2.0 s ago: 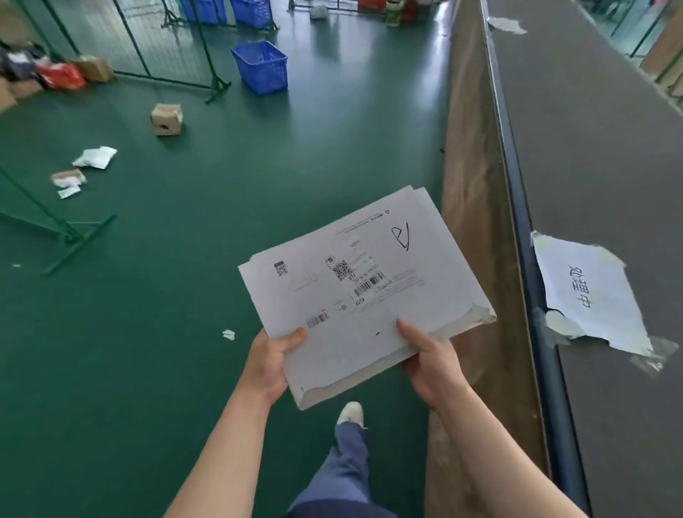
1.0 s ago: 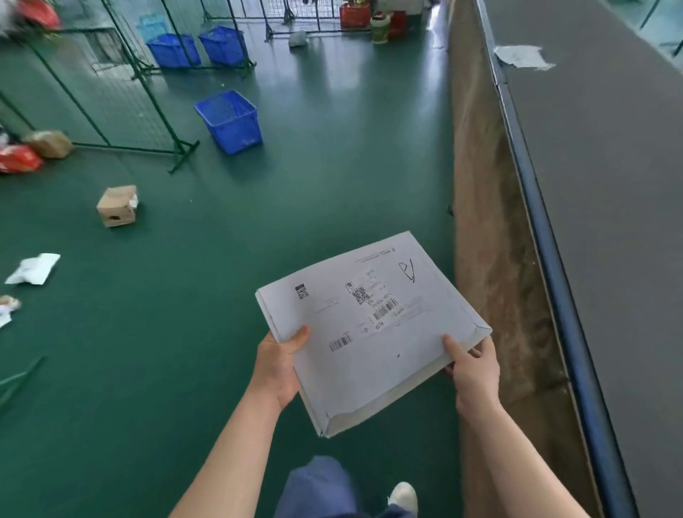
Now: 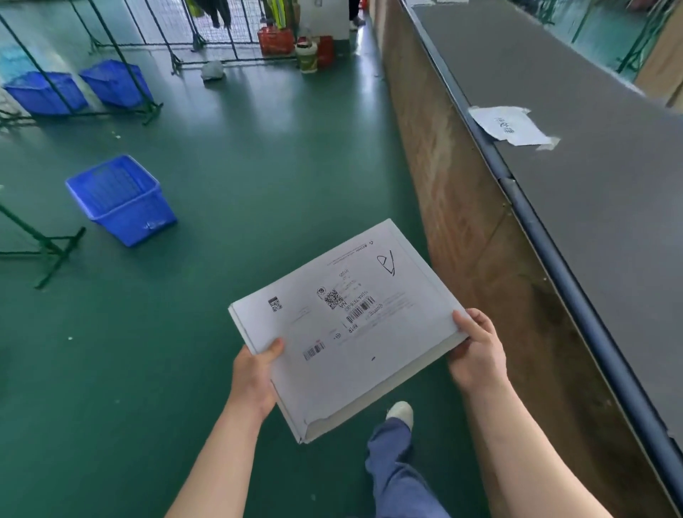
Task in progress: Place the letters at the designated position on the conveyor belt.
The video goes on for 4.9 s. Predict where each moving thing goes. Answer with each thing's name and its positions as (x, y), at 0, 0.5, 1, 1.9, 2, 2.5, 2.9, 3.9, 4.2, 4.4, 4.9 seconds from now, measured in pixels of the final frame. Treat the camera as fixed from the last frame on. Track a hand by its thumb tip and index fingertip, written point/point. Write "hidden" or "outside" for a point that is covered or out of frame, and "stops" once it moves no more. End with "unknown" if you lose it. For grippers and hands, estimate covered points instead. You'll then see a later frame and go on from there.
white envelope marked A: (350, 326) (341, 182) (345, 103) (388, 50) (385, 55) (372, 22) (371, 14) outside outside outside outside
stack of white envelopes marked D: hidden hidden hidden (345, 21) (349, 19) (350, 11) (367, 12) outside outside outside outside
left hand: (283, 343)/(284, 330) (302, 194)/(301, 188) (313, 96)/(312, 97) (337, 14)/(339, 18) (340, 9)/(344, 13) outside/(357, 1) outside outside outside outside outside
right hand: (448, 317)/(462, 315) (409, 145)/(414, 136) (381, 65)/(392, 62) (399, 27)/(400, 28) (394, 30)/(394, 31) outside (393, 2)/(401, 8) outside outside outside outside

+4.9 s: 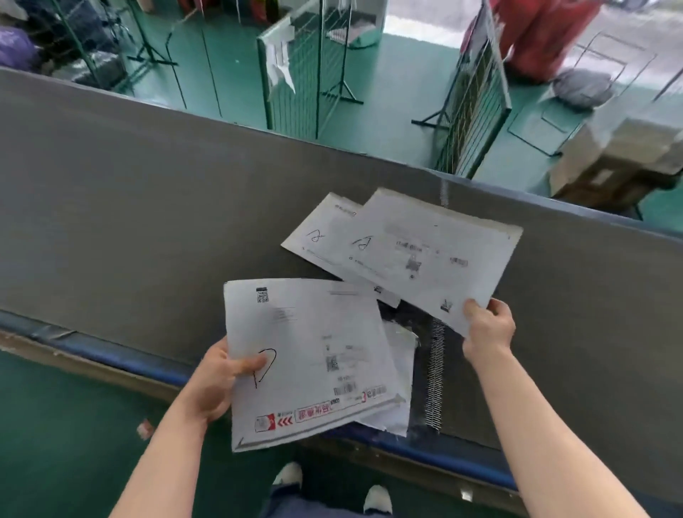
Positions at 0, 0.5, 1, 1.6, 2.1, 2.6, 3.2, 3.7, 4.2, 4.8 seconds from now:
white envelope marked A: (425, 254) (384, 268) (384, 268) hidden hidden hidden hidden hidden hidden hidden
stack of white envelopes marked D: (312, 358) (330, 351) (565, 476) outside outside hidden hidden hidden hidden hidden
left hand: (270, 358)/(268, 339) (286, 345)/(301, 328) (508, 428)/(504, 397) outside outside outside outside outside unknown
right hand: (466, 300)/(477, 299) (447, 347)/(440, 357) outside outside unknown

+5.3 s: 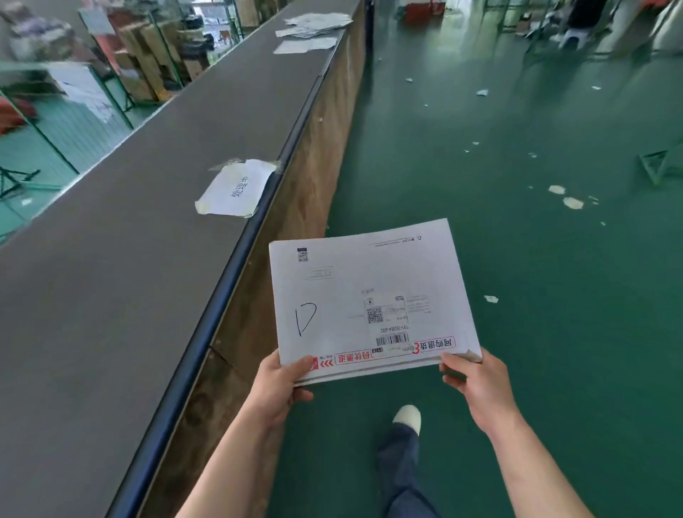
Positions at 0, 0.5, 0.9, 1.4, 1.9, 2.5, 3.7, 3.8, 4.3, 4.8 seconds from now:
stack of white envelopes marked D: (370, 303) (362, 175) (385, 107) (406, 82) (392, 55) (362, 36) (287, 32) (284, 34) (291, 50) (291, 50)
left hand: (311, 365)/(312, 357) (328, 189)/(327, 192) (349, 117)/(350, 118) (377, 78)/(377, 79) (371, 52)/(371, 53) (349, 36)/(349, 36) (295, 27)/(293, 27) (293, 27)/(291, 26) (307, 38)/(303, 41) (346, 11)/(344, 13)
right hand: (442, 361)/(442, 351) (415, 164)/(413, 166) (378, 109)/(376, 112) (408, 74)/(405, 75) (392, 44)/(390, 47) (380, 21)/(378, 21) (316, 5)/(315, 5) (312, 5)/(312, 6) (327, 23)/(325, 26) (358, 8)/(356, 9)

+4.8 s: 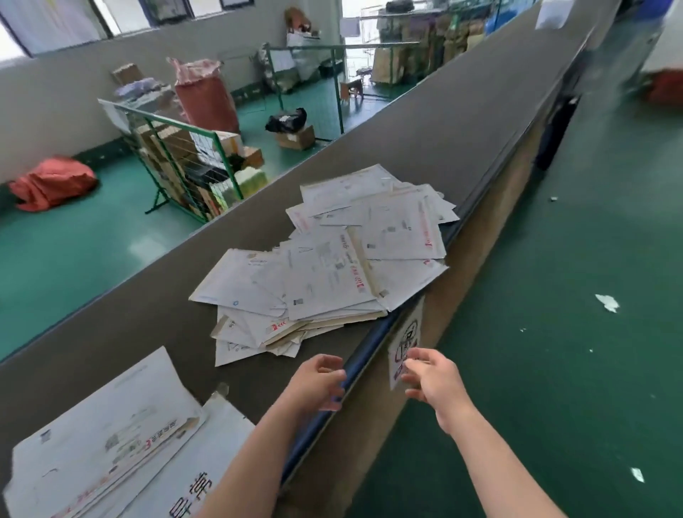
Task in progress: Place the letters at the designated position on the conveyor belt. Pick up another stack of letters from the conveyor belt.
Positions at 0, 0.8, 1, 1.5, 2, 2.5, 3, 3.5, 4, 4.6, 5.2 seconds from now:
stack of white envelopes marked A: (327, 272) (327, 272) (327, 272) (337, 281) (329, 288) (344, 280) (366, 291) (370, 286) (363, 291) (363, 307) (411, 338)
white envelope marked D: (402, 226) (402, 226) (402, 226) (402, 226) (402, 226) (402, 226) (401, 226) (398, 225) (387, 209) (382, 264) (371, 271)
left hand: (342, 377)/(341, 367) (367, 255)/(361, 254) (335, 270)/(315, 271) (358, 300)/(334, 297) (375, 302)/(354, 301) (337, 282)/(331, 285) (346, 292)/(344, 291) (350, 292)/(350, 288) (337, 295)/(334, 292) (353, 292)/(351, 290) (386, 314)/(378, 318)
right hand: (409, 363)/(405, 355) (421, 261)/(418, 261) (393, 257)/(390, 260) (382, 259)/(376, 262) (376, 269)/(365, 273) (388, 255)/(379, 252) (422, 246)/(443, 239) (412, 253)/(434, 243) (416, 219)/(417, 211) (423, 254)/(424, 252) (408, 249)/(412, 247)

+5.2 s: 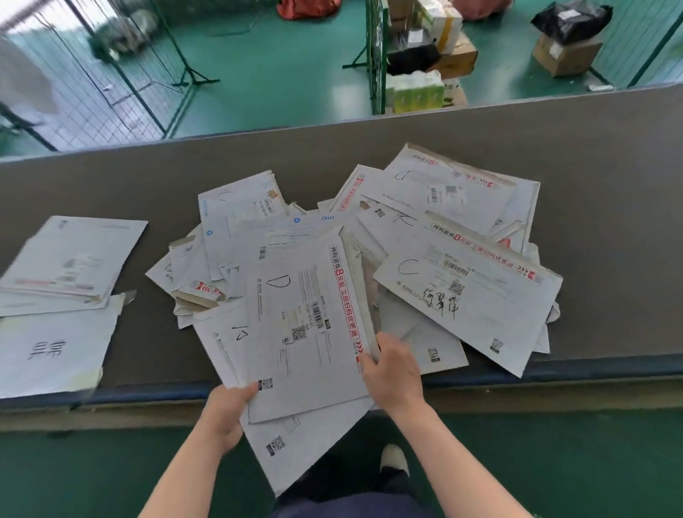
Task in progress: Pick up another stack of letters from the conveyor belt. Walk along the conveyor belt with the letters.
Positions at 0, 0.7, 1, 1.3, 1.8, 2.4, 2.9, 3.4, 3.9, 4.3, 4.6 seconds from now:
stack of white envelopes marked A: (280, 427) outside outside outside outside outside outside outside outside outside outside
white envelope marked D: (306, 329) (132, 389) outside outside outside outside outside (3, 248) hidden hidden hidden
left hand: (258, 389)/(261, 379) (113, 494)/(112, 466) outside outside outside outside outside outside outside outside outside
right hand: (363, 352)/(370, 356) (235, 380)/(234, 368) (93, 455)/(89, 441) outside outside outside (50, 247)/(46, 247) (32, 273)/(56, 273) outside outside outside

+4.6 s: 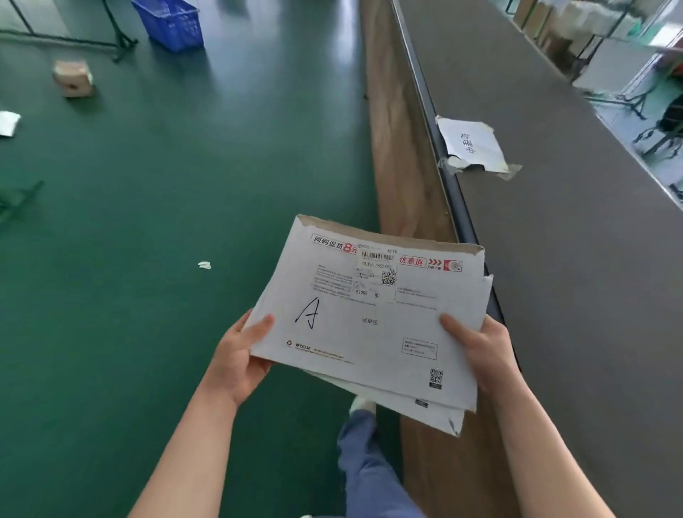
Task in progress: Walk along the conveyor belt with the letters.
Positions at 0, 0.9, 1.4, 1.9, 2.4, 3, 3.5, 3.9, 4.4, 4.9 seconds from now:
stack of white envelopes marked A: (371, 315) (347, 77) (350, 16) outside outside outside outside outside outside outside
left hand: (278, 316)/(283, 304) (316, 99)/(309, 99) (321, 27)/(321, 22) outside outside outside outside outside outside outside
right hand: (441, 319)/(444, 316) (388, 85)/(390, 76) (383, 26)/(393, 15) outside outside outside outside outside outside outside

